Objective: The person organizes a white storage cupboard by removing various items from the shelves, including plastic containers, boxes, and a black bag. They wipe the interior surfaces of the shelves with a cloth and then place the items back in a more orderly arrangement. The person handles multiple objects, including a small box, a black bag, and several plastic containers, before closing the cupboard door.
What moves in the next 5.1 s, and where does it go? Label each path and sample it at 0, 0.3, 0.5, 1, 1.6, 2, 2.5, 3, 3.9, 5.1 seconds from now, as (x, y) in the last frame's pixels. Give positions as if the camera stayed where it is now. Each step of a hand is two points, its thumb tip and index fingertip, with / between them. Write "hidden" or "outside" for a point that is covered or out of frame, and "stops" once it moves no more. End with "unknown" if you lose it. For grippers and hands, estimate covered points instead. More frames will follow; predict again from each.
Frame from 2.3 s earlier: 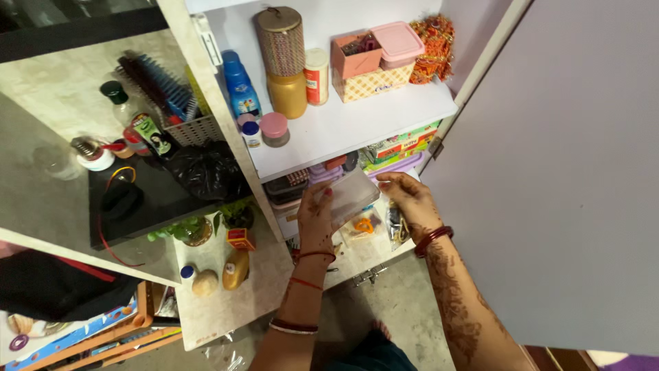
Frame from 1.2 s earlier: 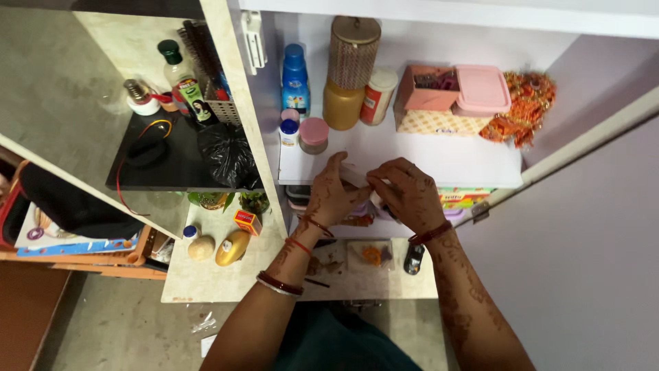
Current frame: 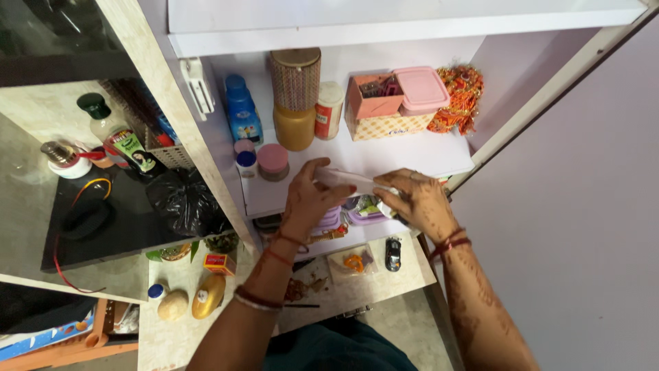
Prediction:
clear plastic hinged box: (352, 182) (349, 176) (349, 177) (353, 179) (359, 178) (347, 168) (347, 168) (350, 167) (351, 171) (350, 173)
small packet of gold jewelry: (389, 209) hidden hidden hidden (386, 187) (366, 172) (353, 171) (346, 177) (348, 186) (350, 180)
left hand: (350, 191)/(329, 164) (349, 170)/(328, 169) (351, 166)/(335, 172) (347, 184)/(333, 164) (352, 212)/(353, 165) (348, 203)/(335, 152) (347, 203)/(331, 151) (346, 203)/(342, 159) (349, 199)/(341, 176) (345, 190)/(340, 173)
right hand: (378, 194)/(378, 182) (371, 178)/(371, 171) (370, 180)/(373, 175) (378, 176)/(376, 173) (382, 148)/(384, 156) (384, 146)/(384, 152) (366, 164)/(375, 160) (362, 177)/(374, 162) (364, 190)/(357, 180) (367, 182)/(373, 182)

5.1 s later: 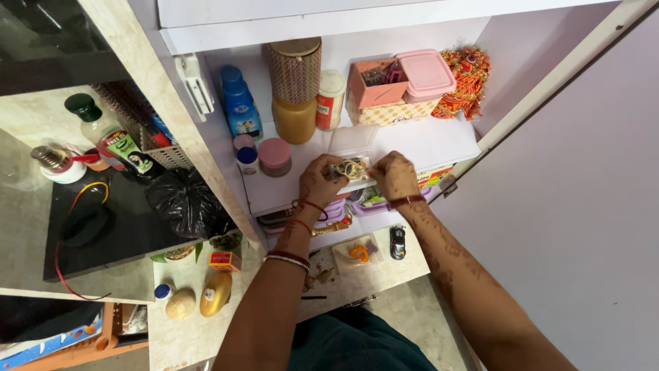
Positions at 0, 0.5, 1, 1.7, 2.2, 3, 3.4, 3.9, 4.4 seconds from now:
clear plastic hinged box: (351, 162) (350, 161) (358, 169) (378, 157) (381, 158) (378, 168) (402, 141) (434, 97) (427, 63)
small packet of gold jewelry: (351, 170) (349, 171) (356, 170) (377, 157) (380, 158) (378, 170) (401, 142) (434, 95) (428, 62)
left hand: (346, 180)/(340, 162) (342, 182)/(338, 165) (340, 177)/(343, 152) (368, 171)/(360, 145) (370, 171)/(360, 151) (365, 158)/(357, 149) (374, 149)/(370, 127) (417, 108)/(408, 81) (415, 73)/(404, 68)
right hand: (368, 172)/(375, 171) (373, 184)/(371, 176) (387, 185)/(389, 166) (399, 166)/(399, 144) (398, 165)/(402, 146) (401, 159)/(404, 150) (424, 152)/(434, 131) (456, 115)/(462, 103) (453, 74)/(452, 64)

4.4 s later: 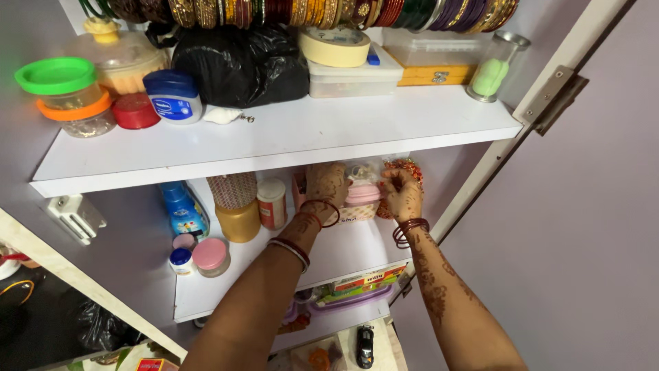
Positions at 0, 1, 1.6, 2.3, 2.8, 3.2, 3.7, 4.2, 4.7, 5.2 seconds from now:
knotted black plastic bag: (103, 330) (103, 330) (103, 330) (65, 333) (69, 346) outside outside (329, 286) (324, 288) (338, 304)
left hand: (352, 182)/(343, 178) (349, 196)/(335, 172) (249, 277)/(240, 240) (36, 370)/(14, 346) (62, 337)/(68, 339) outside outside (321, 301)/(312, 275) (312, 292)/(306, 283) (322, 307)/(315, 295)
right hand: (388, 182)/(386, 174) (373, 189)/(374, 179) (256, 254)/(260, 239) (73, 350)/(76, 317) outside/(63, 341) outside outside (354, 300)/(367, 278) (328, 330)/(351, 274) (347, 311)/(359, 292)

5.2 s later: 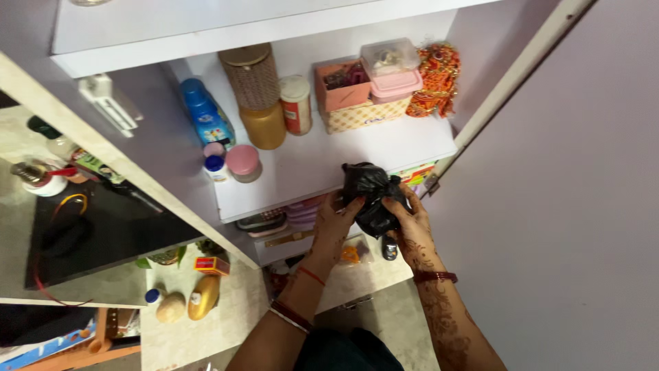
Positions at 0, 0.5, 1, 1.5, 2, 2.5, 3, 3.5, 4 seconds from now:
knotted black plastic bag: (374, 198) (333, 169) (309, 162) (295, 168) (302, 167) stops
black hair scrunchie: (65, 237) (65, 237) (65, 237) (68, 232) (131, 246) (113, 260) (116, 175) (143, 160) (112, 177)
red and yellow string: (56, 214) (56, 214) (56, 214) (56, 214) (112, 222) hidden hidden hidden (140, 241)
left hand: (360, 200)/(349, 191) (289, 184)/(271, 177) (268, 177)/(259, 174) (93, 236)/(76, 233) (111, 255)/(103, 244) (118, 268)/(114, 253) (105, 188)/(95, 181) (130, 168)/(122, 158) (91, 188)/(96, 184)
right hand: (387, 201)/(395, 184) (330, 169)/(344, 152) (295, 158)/(322, 136) (252, 172)/(272, 153) (131, 266)/(123, 249) (64, 270)/(59, 255) (98, 129)/(84, 121) (129, 144)/(126, 143) (84, 178)/(87, 173)

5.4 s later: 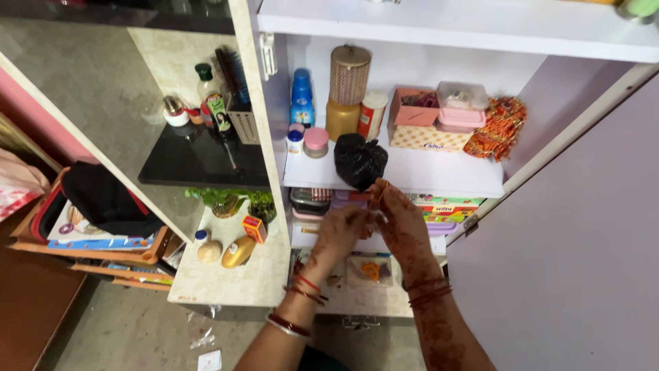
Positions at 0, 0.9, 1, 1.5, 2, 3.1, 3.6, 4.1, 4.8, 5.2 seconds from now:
red and yellow string: (377, 190) (379, 180) (382, 175) (389, 161) (407, 140) (399, 113) (398, 111) hidden hidden hidden
left hand: (362, 216)/(367, 214) (371, 184)/(379, 183) (370, 180)/(378, 177) (385, 169)/(387, 167) (405, 145)/(405, 138) (394, 118)/(393, 111) (394, 117)/(393, 112) (393, 117)/(392, 113) (393, 118)/(392, 116) (374, 118)/(374, 118)
right hand: (386, 192)/(378, 189) (389, 187)/(384, 188) (390, 185)/(386, 187) (398, 169)/(393, 167) (414, 154)/(406, 148) (411, 110)/(416, 107) (400, 104)/(407, 101) (394, 115)/(400, 102) (403, 113)/(402, 104) (392, 122)/(394, 116)

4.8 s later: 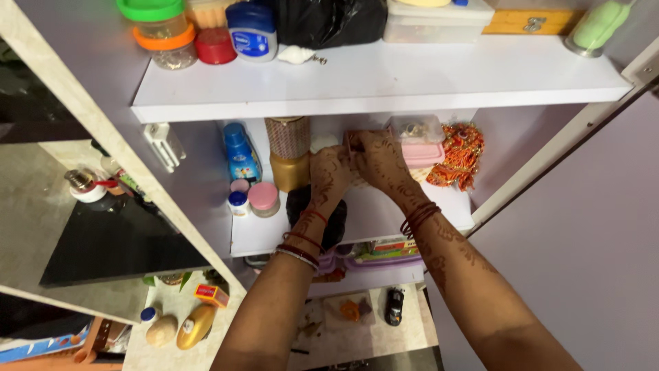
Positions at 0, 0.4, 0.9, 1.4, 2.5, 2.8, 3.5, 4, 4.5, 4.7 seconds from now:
knotted black plastic bag: (317, 216) (317, 216) (309, 217) (321, 242) (320, 277) (281, 301) (272, 367) (320, 370) (387, 344) (391, 334)
left hand: (347, 160)/(347, 157) (322, 169)/(322, 169) (285, 228)/(280, 216) (311, 229)/(292, 214) (298, 270)/(294, 257) (251, 299)/(243, 289) (235, 355)/(233, 349) (278, 359)/(265, 343) (351, 351)/(347, 323) (360, 354)/(363, 328)
right hand: (358, 154)/(356, 143) (344, 170)/(345, 162) (303, 242)/(316, 196) (331, 251)/(340, 222) (342, 272)/(335, 257) (300, 296)/(298, 282) (282, 369)/(288, 358) outside/(336, 370) (394, 354)/(402, 356) (397, 349)/(405, 347)

